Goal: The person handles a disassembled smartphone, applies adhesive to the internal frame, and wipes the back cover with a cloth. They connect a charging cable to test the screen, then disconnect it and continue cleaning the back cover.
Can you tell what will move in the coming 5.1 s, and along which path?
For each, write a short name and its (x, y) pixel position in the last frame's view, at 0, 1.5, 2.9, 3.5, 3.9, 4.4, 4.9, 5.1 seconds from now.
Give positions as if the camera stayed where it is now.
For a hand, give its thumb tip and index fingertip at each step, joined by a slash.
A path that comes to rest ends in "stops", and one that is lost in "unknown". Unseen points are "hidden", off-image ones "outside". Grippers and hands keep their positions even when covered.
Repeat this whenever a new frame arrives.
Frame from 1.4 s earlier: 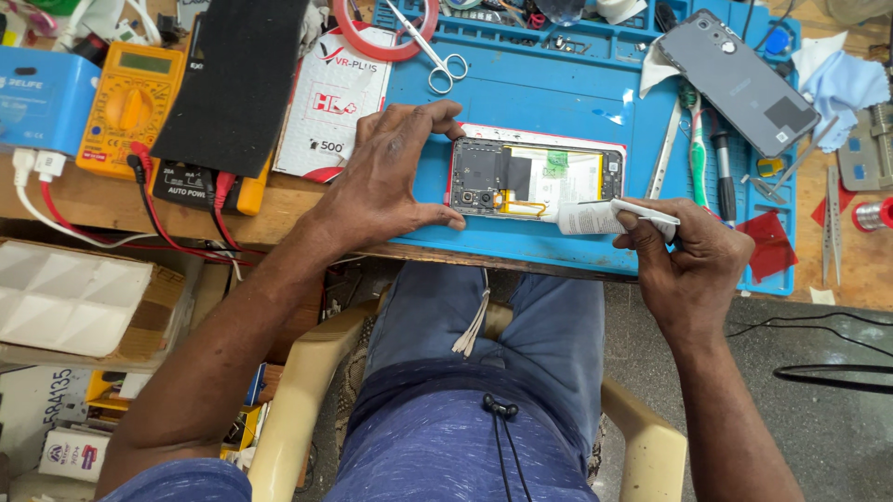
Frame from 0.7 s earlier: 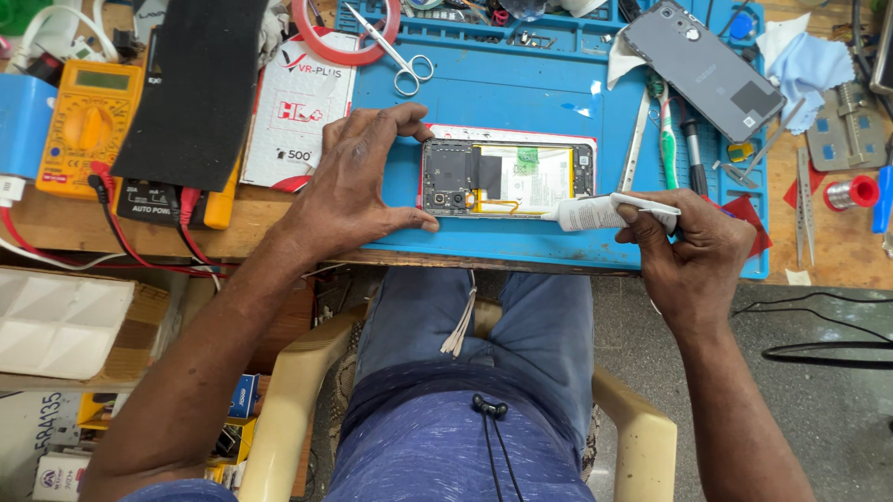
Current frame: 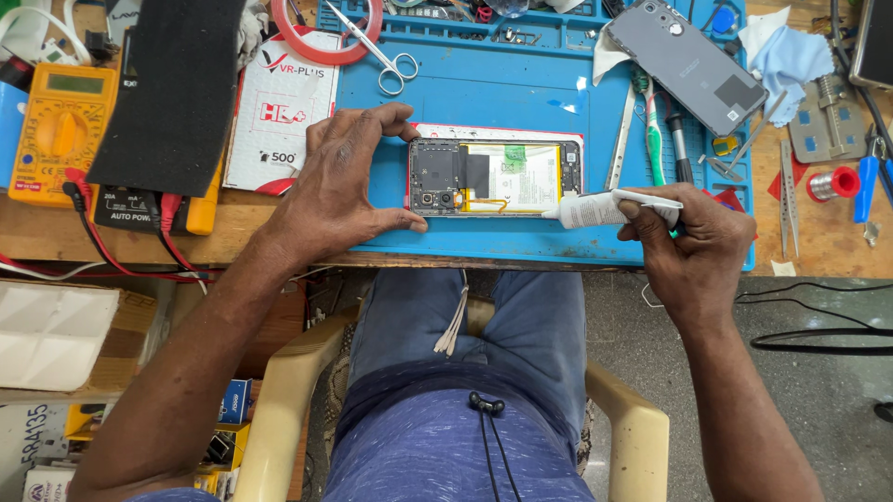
white and black glue tube: (610, 209) (643, 206) (491, 324) (321, 296) (303, 269) (366, 258) (349, 2) outside
small white glue cap: hidden hidden (322, 163) (322, 163) (427, 158) (576, 152) hidden hidden
left hand: (424, 239)/(406, 113) (423, 235)/(409, 116) (479, 369)/(486, 297) (272, 299)/(327, 244) (277, 273)/(321, 233) (356, 271)/(363, 214) outside outside
right hand: (625, 202)/(629, 198) (664, 199)/(658, 185) (527, 323)/(497, 298) (486, 185)/(477, 171) (358, 109)/(353, 103) (603, 143)/(596, 115) (718, 86)/(715, 75) (639, 85)/(636, 62)

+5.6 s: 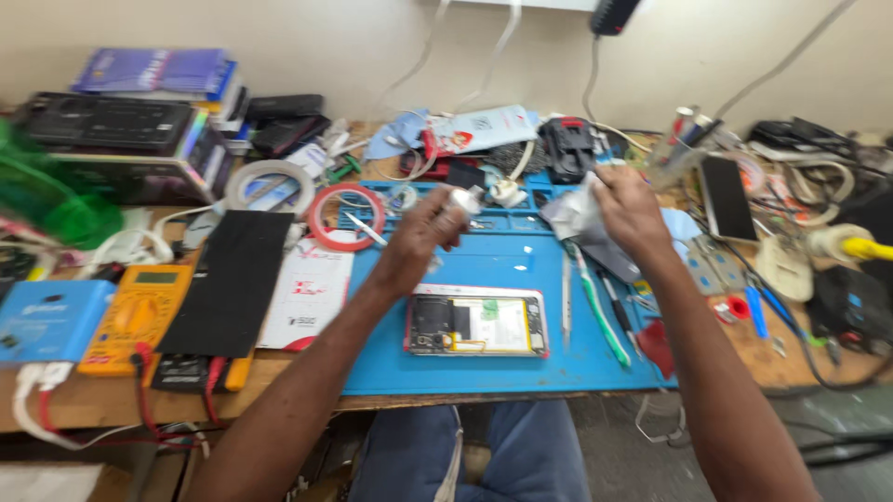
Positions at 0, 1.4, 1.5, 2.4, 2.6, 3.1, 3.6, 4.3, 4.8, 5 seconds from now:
white and black glue tube: (453, 216) (454, 275) (483, 243) (453, 254) (468, 222) (474, 233) (476, 227) (483, 230) stops
small white glue cap: hidden hidden hidden hidden hidden (539, 222) (520, 203) (530, 203) (530, 206) (516, 216)
small white wiping cloth: (572, 212) (517, 237) (521, 224) (506, 195) (518, 242) (498, 255) stops
left hand: (460, 211)/(471, 213) (478, 236)/(500, 256) (484, 237)/(494, 234) (463, 220)/(486, 244) (469, 221)/(480, 231) (479, 229)/(486, 231) (477, 235)/(491, 226) (483, 234)/(494, 226) (485, 237)/(493, 229) (490, 240)/(494, 226)
right hand: (593, 181)/(590, 168) (528, 227)/(530, 219) (525, 220)/(529, 216) (523, 190)/(520, 185) (530, 224)/(518, 217) (537, 220)/(536, 185) (521, 212)/(523, 183) (541, 201)/(535, 194) (539, 205)/(535, 196) (519, 221)/(522, 204)

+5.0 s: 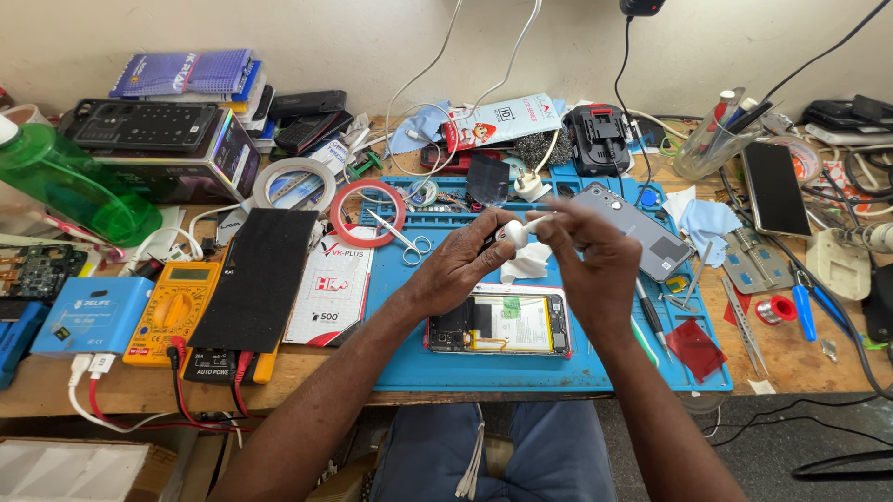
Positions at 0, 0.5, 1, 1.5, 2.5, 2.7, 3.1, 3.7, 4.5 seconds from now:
white and black glue tube: (509, 237) (524, 249) (417, 191) (348, 212) stops
small white glue cap: (541, 220) (551, 249) (440, 189) (393, 216) stops
smartphone body: (498, 322) (498, 322) (498, 322) (498, 322) (498, 322) (498, 322) (498, 322) (498, 322) (477, 312)
phone back cover: (639, 230) (639, 230) (625, 213) (518, 259) (466, 311) (466, 311) (454, 310) (464, 310) (457, 326)
left hand: (515, 244)/(519, 230) (526, 261)/(525, 236) (424, 214)/(415, 184) (452, 229)/(473, 219) (381, 322)/(395, 301) (381, 322)/(397, 303) (383, 339)/(408, 313) (389, 340)/(416, 315) (445, 334)/(443, 305)
right hand: (544, 225)/(548, 207) (552, 253)/(555, 234) (635, 244)/(662, 197) (600, 271)/(588, 253) (503, 354)/(478, 306) (502, 354)/(478, 307) (501, 355)/(476, 309) (505, 349)/(473, 311) (469, 369)/(493, 296)

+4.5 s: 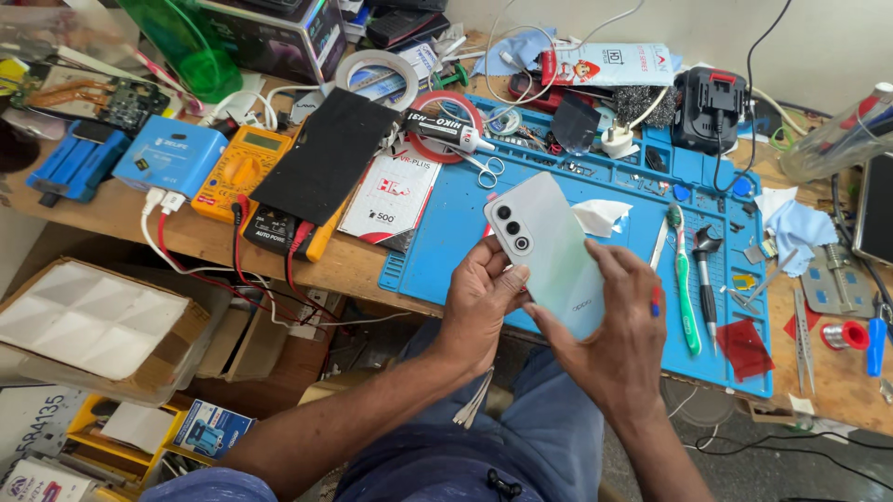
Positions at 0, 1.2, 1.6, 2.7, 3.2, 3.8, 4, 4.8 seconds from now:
smartphone body: (551, 258) (555, 304) (544, 314) (550, 286) (549, 238) (557, 214) (554, 209) (512, 212)
phone back cover: (551, 258) (565, 306) (555, 316) (559, 289) (558, 240) (564, 216) (562, 212) (520, 215)
small white wiping cloth: (601, 216) (601, 216) (601, 216) (601, 216) (601, 216) (601, 216) (601, 216) (573, 270)
left hand: (526, 266)/(528, 238) (545, 237)/(554, 253) (542, 241)/(552, 257) (541, 257)/(552, 244) (530, 266)/(541, 248) (534, 279)/(543, 255) (530, 270)/(540, 246) (527, 222)/(526, 206)
right hand: (542, 306)/(596, 239) (586, 261)/(584, 249) (599, 260)/(590, 253) (588, 262)/(581, 249) (579, 287)/(572, 269) (574, 290)/(571, 260) (560, 295)/(559, 260) (586, 266)/(585, 257)

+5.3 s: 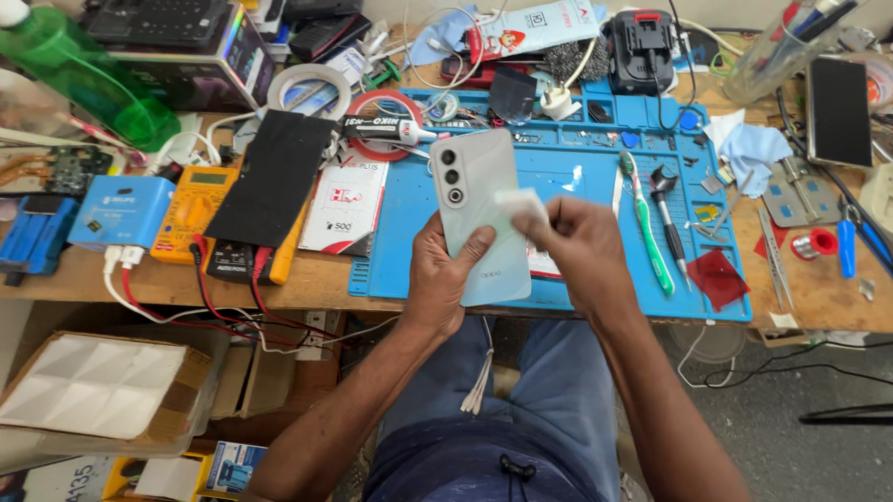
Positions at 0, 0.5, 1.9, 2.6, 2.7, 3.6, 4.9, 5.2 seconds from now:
smartphone body: (480, 218) (494, 230) (535, 284) (541, 304) (543, 311) (508, 222) (529, 247) (522, 241)
phone back cover: (480, 218) (494, 230) (535, 284) (541, 304) (543, 311) (508, 222) (529, 247) (522, 241)
small white wiping cloth: (522, 209) (542, 203) (577, 200) (587, 220) (584, 236) (567, 282) (599, 217) (590, 271)
left hand: (490, 232)/(485, 210) (501, 244)/(497, 221) (533, 302)/(541, 273) (540, 322)/(551, 284) (537, 327)/(550, 294) (501, 218)/(498, 196) (524, 240)/(527, 212) (517, 238)/(521, 213)
right hand: (519, 231)/(525, 243) (530, 227)/(537, 236) (558, 204)/(578, 222) (571, 231)/(570, 225) (573, 237)/(565, 232) (556, 259)/(562, 247) (576, 208)/(583, 194) (600, 249)/(587, 238)

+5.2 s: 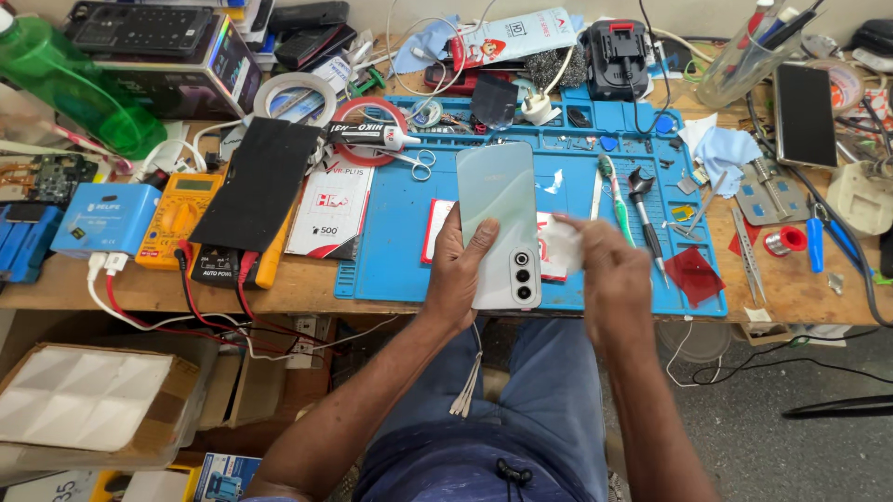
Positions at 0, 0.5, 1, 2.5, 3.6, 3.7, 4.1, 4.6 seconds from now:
smartphone body: (500, 226) (506, 231) (520, 221) (521, 234) (520, 238) (521, 237) (518, 235) (521, 245)
phone back cover: (500, 226) (506, 231) (520, 221) (521, 234) (520, 238) (521, 237) (518, 235) (521, 245)
small white wiping cloth: (562, 245) (541, 240) (563, 196) (590, 179) (566, 208) (569, 199) stops
left hand: (494, 222)/(497, 198) (499, 230)/(503, 204) (502, 198)/(518, 175) (537, 178)/(551, 167) (513, 170)/(527, 165) (516, 174)/(528, 166) (505, 172)/(518, 163) (511, 182)/(523, 180)
right hand: (575, 228)/(562, 218) (539, 227)/(542, 205) (562, 179)/(567, 151) (579, 177)/(579, 177) (559, 200)/(566, 171) (565, 187)/(565, 178) (557, 199)/(554, 191) (562, 192)/(554, 208)

